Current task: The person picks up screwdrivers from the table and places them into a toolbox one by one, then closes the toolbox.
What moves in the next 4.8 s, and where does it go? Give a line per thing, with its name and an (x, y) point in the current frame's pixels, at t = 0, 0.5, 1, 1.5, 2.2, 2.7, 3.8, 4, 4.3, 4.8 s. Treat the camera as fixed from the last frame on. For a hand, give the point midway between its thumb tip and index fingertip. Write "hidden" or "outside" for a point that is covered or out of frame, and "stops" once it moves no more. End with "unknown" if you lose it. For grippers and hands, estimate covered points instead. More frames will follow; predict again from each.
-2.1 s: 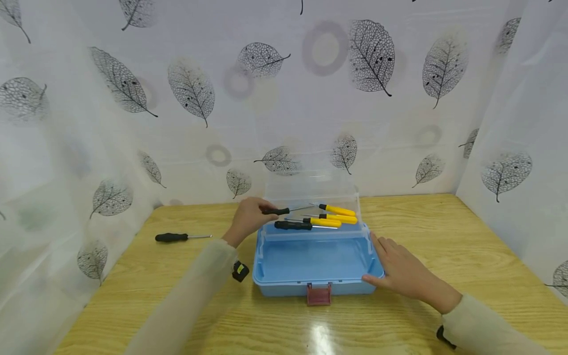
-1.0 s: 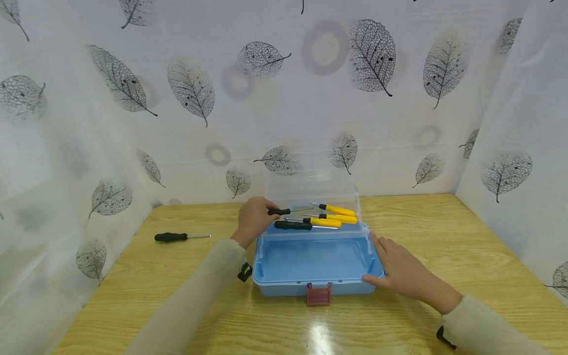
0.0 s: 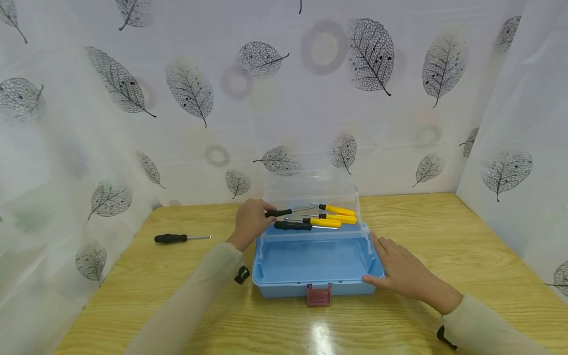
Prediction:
left hand: (276, 215) (278, 216) (276, 217) (276, 214) (268, 214) (251, 215) (212, 216) (205, 216) (196, 217) (186, 222)

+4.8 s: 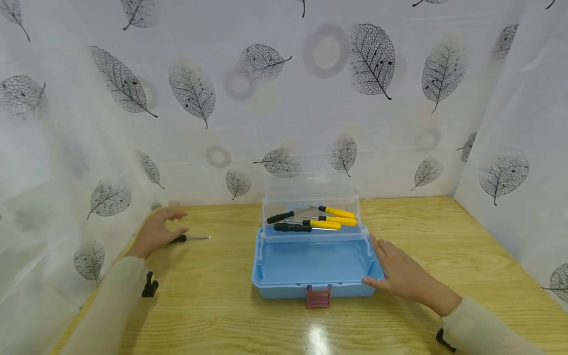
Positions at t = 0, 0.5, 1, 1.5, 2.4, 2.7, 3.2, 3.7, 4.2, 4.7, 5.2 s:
left hand: (186, 223) (177, 228) (172, 234) (172, 238) (169, 245) (169, 246) (166, 246) (164, 247) (165, 248) (166, 245) (169, 238)

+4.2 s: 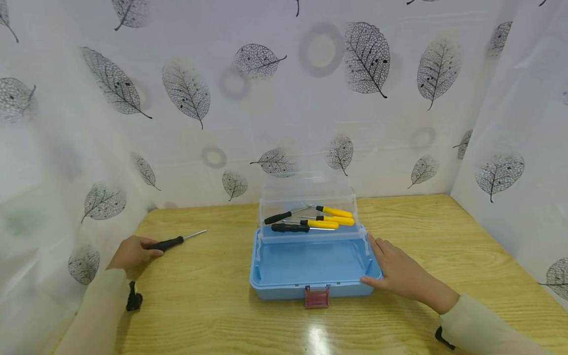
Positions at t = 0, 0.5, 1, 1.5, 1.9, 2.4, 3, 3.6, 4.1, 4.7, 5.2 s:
large black screwdriver: (176, 241) (177, 236) (179, 232) (188, 225) (197, 221) (204, 218) (211, 215) (220, 214) (230, 213) (246, 210) (261, 211)
left hand: (161, 250) (162, 248) (165, 241) (174, 232) (181, 228) (186, 226) (193, 222) (202, 221) (214, 220) (228, 218) (244, 217)

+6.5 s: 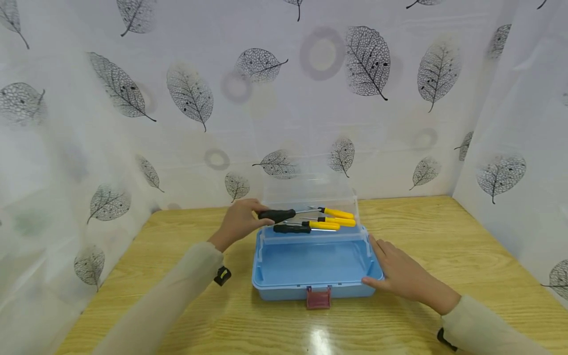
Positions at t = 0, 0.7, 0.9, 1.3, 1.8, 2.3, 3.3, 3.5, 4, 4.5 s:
large black screwdriver: (288, 214) (294, 213) (295, 214) (296, 214) (299, 215) stops
left hand: (272, 218) (280, 218) stops

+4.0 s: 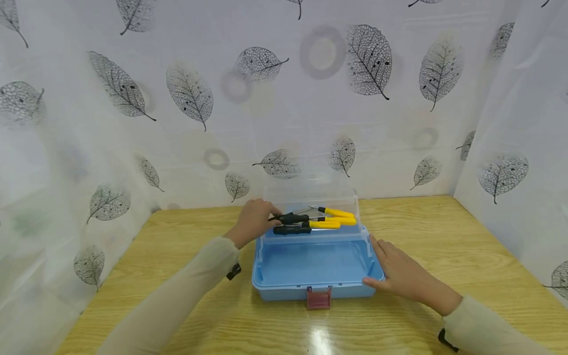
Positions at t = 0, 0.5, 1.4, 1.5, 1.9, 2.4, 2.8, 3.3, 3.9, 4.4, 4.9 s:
left hand: (282, 221) (282, 221) (277, 216) (275, 217) (266, 219) (256, 222) (246, 223) (244, 218) (252, 205) (260, 210) (260, 215)
right hand: (366, 259) (365, 258) (365, 258) (365, 258) (366, 259) (366, 259) (367, 257) (373, 227) (367, 198) (358, 201) (354, 206)

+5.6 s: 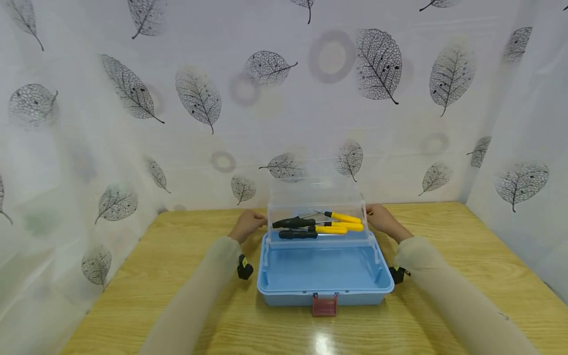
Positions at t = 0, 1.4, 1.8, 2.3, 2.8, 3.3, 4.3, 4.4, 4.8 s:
blue toolbox with clear lid: (322, 253) (322, 253) (322, 251) (321, 246) (321, 240) (320, 241) (321, 245) stops
left hand: (268, 222) (267, 213) (266, 209) (265, 203) (265, 198) (264, 200) (256, 213) (257, 216) (258, 227)
right hand: (361, 216) (364, 206) (365, 201) (366, 194) (365, 190) (366, 192) (377, 211) (378, 212) (381, 221)

